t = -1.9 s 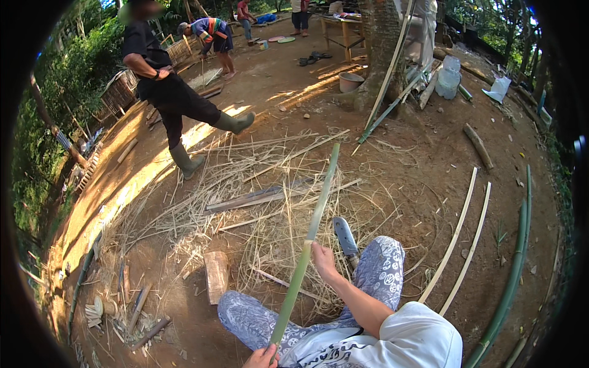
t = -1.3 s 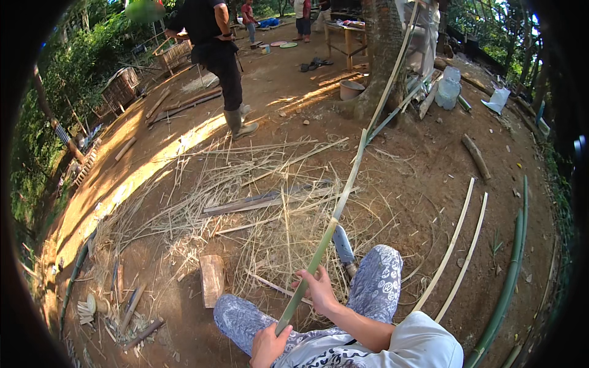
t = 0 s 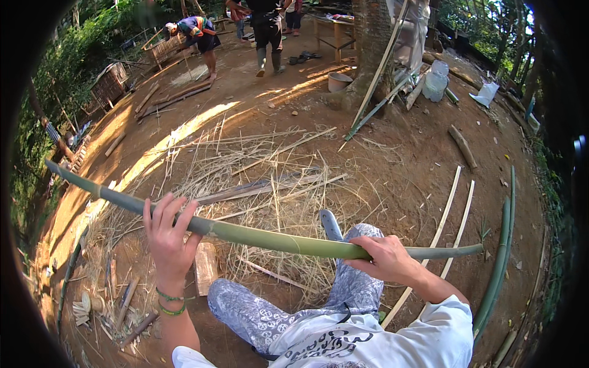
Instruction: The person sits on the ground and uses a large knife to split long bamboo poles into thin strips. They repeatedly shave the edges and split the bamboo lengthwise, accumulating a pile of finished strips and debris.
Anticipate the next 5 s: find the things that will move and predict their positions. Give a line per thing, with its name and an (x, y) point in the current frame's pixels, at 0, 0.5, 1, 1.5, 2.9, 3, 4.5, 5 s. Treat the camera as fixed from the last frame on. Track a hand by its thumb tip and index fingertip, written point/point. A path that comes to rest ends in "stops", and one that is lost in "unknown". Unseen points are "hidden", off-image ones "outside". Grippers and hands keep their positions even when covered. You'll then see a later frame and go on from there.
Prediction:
green-backed bamboo strip: (271, 240) (361, 223) (420, 266) (436, 280) (447, 257) stops
left hand: (198, 231)/(192, 203) (262, 251)/(246, 227) (285, 283)/(276, 265) (287, 285)/(279, 268) (260, 278)/(252, 267) (256, 281)/(247, 270) (327, 160)/(325, 172) (337, 125)/(332, 137)
right hand: (351, 264)/(354, 243) (382, 264)/(390, 257) (411, 307)/(415, 312) (412, 321)/(409, 329) (406, 261)/(408, 259) (402, 265)/(404, 262) (454, 128)/(455, 134) (399, 50)/(400, 55)

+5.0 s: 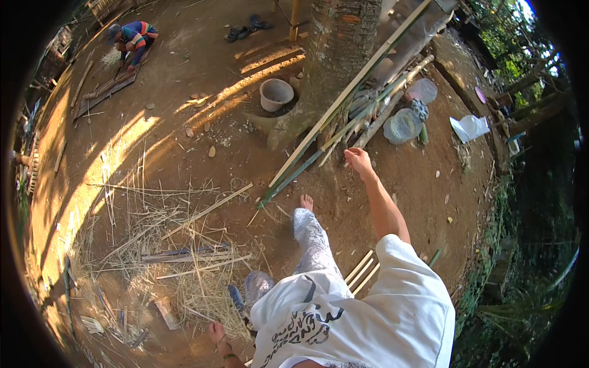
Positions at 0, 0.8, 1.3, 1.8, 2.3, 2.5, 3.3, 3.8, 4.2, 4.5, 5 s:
pale split bamboo strip: (350, 89) (358, 98) (357, 95) (354, 80) (133, 166) (102, 255) outside (135, 353) (124, 361) (108, 350) (149, 321)
left hand: (219, 319)/(218, 319) (281, 326)/(286, 330) (289, 338)/(291, 342) (298, 334)/(303, 332) (335, 350)/(337, 347) (317, 367)/(317, 365) unknown
right hand: (346, 150)/(347, 151) (361, 76)/(373, 79) (364, 71)/(368, 71) (342, 83)/(338, 81) (162, 301)/(156, 296) (155, 360)/(152, 356) outside (153, 346)/(150, 340) outside outside (236, 347)/(239, 344)

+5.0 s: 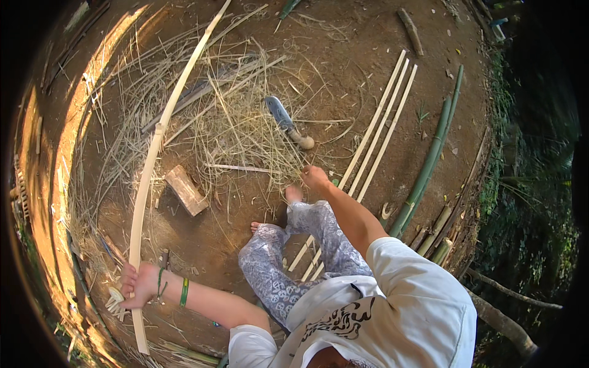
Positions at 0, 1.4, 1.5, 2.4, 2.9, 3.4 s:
pale split bamboo strip: (150, 161) (185, 211) (189, 214) (206, 237) (202, 228) (198, 227)
large knife with wooden handle: (286, 122) (188, 207) (184, 210) (206, 154) stops
left hand: (116, 304)/(132, 292) (176, 276)/(190, 264) (180, 275)/(195, 264) (201, 299)/(214, 287) (195, 296)/(207, 284) (191, 307)/(205, 295)
right hand: (301, 175)/(303, 173) (226, 209)/(225, 201) (224, 208)/(224, 199) (236, 174)/(236, 170) (238, 170)/(237, 166) (241, 168)/(243, 163)

